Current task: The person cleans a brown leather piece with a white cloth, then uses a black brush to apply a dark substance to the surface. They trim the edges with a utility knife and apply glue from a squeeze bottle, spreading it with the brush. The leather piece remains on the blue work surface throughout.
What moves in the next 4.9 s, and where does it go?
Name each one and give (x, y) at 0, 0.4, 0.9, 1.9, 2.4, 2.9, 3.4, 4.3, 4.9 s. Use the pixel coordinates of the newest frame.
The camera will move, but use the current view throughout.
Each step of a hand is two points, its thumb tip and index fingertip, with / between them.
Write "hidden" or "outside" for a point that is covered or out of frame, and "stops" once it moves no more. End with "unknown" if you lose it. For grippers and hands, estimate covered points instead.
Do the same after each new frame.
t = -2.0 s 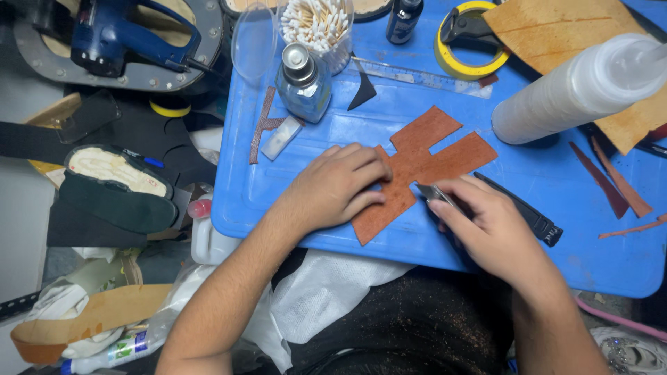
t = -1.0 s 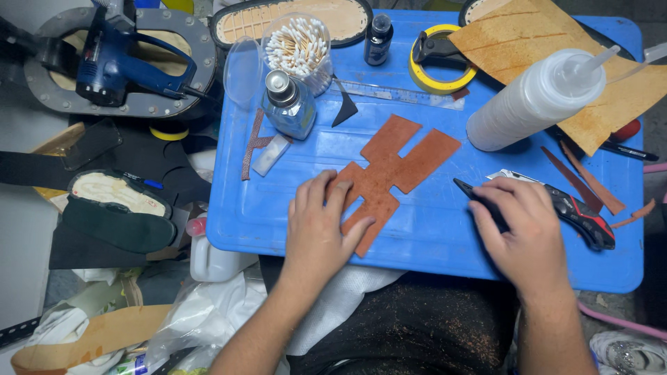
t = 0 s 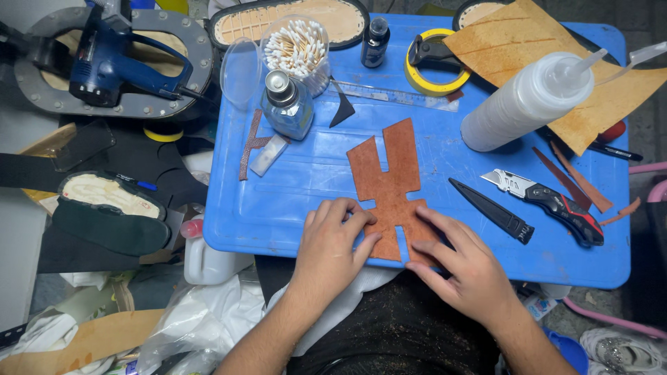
brown notched leather piece: (391, 198) (393, 198) (391, 194) (381, 202) (378, 200) stops
white squeeze glue bottle: (523, 104) (523, 104) (523, 104) (507, 100) (493, 106) (497, 105) (502, 103) (497, 107) (478, 110)
left hand: (378, 239)/(371, 222) (375, 239)/(368, 223) (408, 262)/(399, 204) (370, 205)/(372, 181) (372, 205)/(371, 182) (371, 207)/(375, 182) (372, 205)/(381, 181) (373, 206)/(377, 183) (372, 206)/(370, 190)
right hand: (405, 270)/(412, 238) (412, 279)/(420, 245) (580, 174)/(477, 138) (507, 104)/(486, 89) (472, 117)/(475, 107) (473, 117)/(491, 100) (474, 113)/(502, 96) (469, 118)/(498, 101) (448, 125)/(469, 105)

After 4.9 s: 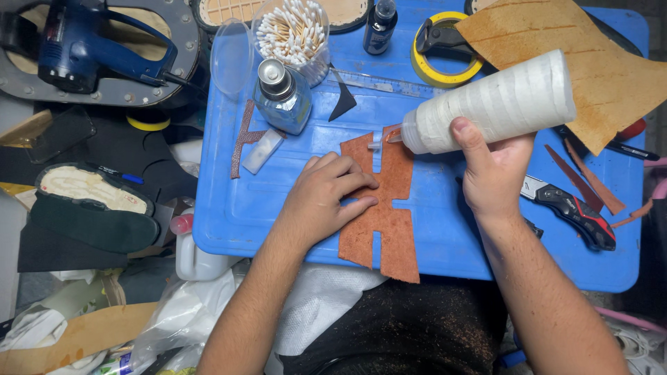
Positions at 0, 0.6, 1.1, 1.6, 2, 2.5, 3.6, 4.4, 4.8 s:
flat black tapered spreader: (529, 227) (529, 227) (529, 227) (529, 227) (529, 227) hidden (489, 201) (442, 143) (424, 175)
white squeeze glue bottle: (492, 104) (509, 112) (508, 143) (487, 153) (506, 132) (507, 144) (245, 164) (244, 204) (243, 213)
left hand: (374, 205)/(371, 187) (373, 203)/(368, 190) (370, 204)/(368, 190) (348, 190)/(350, 185) (348, 190)/(350, 185) (347, 179)/(345, 169) (274, 187)/(214, 140) (275, 225)/(212, 171) (405, 240)/(373, 180)
right hand: (459, 121)/(482, 98) (477, 122)/(506, 103) (475, 158)/(495, 142) (455, 172)/(470, 151) (469, 149)/(502, 127) (522, 140)/(491, 122) (491, 215)/(498, 193) (431, 146)/(445, 138) (423, 186)/(428, 173)

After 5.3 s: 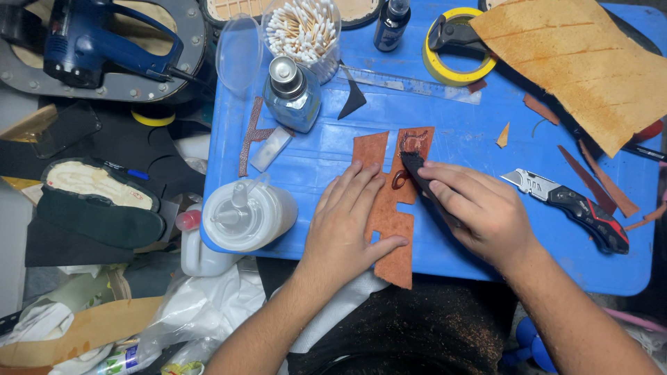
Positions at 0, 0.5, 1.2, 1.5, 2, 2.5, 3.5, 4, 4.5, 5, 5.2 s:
flat black tapered spreader: (429, 189) (455, 164) (463, 151) (472, 149) (456, 162) (419, 183) (445, 213) (438, 211) (423, 222) (430, 198) (425, 200)
right hand: (428, 191)/(433, 179) (451, 171)/(452, 160) (467, 159)/(463, 149) (469, 152)/(475, 145) (448, 168)/(461, 159) (426, 187)/(423, 171) (441, 210)/(448, 199) (440, 216)/(445, 201) (427, 221)/(428, 208) (435, 205)/(433, 193) (427, 203)/(428, 192)

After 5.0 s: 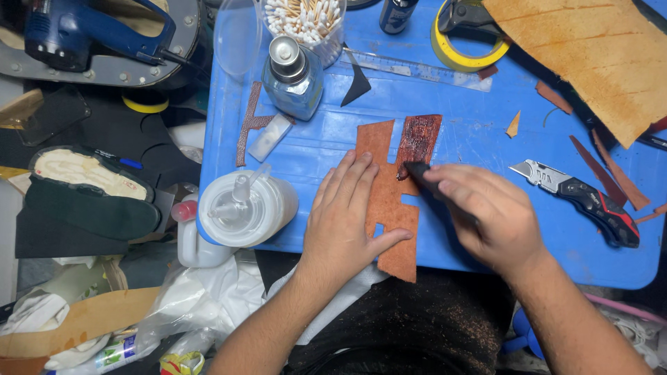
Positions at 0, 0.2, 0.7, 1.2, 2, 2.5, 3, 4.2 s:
flat black tapered spreader: (438, 191) (432, 192) (423, 222) (451, 207) (445, 187) (405, 229) (415, 221) (432, 178)
right hand: (443, 198)/(441, 185) (434, 195)/(436, 184) (421, 220)/(431, 207) (453, 214)/(454, 202) (437, 193)/(451, 183) (411, 231)/(415, 214) (416, 220)/(423, 205) (430, 180)/(432, 168)

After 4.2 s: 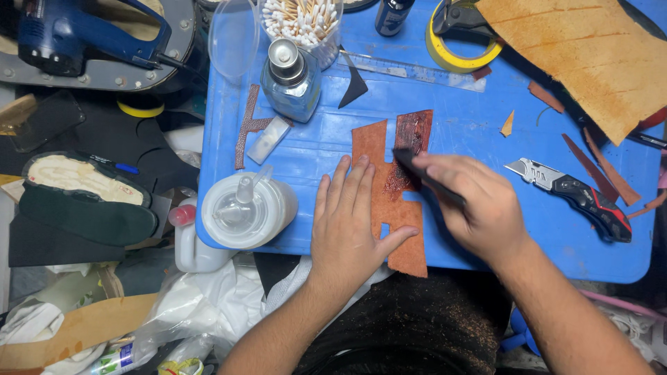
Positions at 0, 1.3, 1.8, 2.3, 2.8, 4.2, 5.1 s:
flat black tapered spreader: (429, 178) (473, 193) (462, 197) (448, 200) (449, 183) (489, 181) (425, 208)
left hand: (415, 233)/(367, 164) (413, 235)/(367, 166) (412, 234)/(367, 165) (413, 235)/(366, 165) (400, 232)/(362, 162) stops
right hand: (428, 180)/(430, 168) (470, 194)/(477, 185) (465, 202)/(463, 189) (463, 205)/(454, 194) (458, 189)/(449, 180) (489, 186)/(475, 177) (417, 209)/(421, 192)

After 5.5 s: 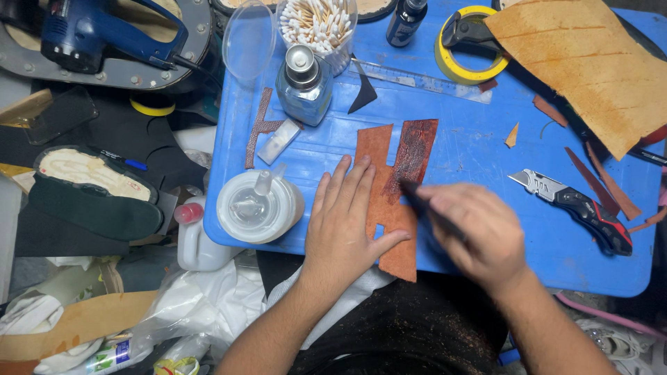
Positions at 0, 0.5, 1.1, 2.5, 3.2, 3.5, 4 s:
brown notched leather piece: (385, 196) (385, 197) (386, 197) (376, 192) (373, 195) (379, 189) (373, 184)
flat black tapered spreader: (435, 216) (463, 177) (467, 154) (489, 255) (427, 176) (424, 157) (486, 189)
left hand: (406, 239)/(370, 166) (405, 238)/(370, 166) (406, 238)/(370, 165) (385, 217)/(351, 151) (382, 220)/(361, 173) (394, 227)/(363, 184) (372, 257)/(356, 248)
right hand: (431, 217)/(434, 199) (456, 177)/(463, 166) (458, 154)/(467, 146) (487, 249)/(474, 237) (391, 184)/(388, 170) (396, 170)/(421, 170) (456, 187)/(460, 190)

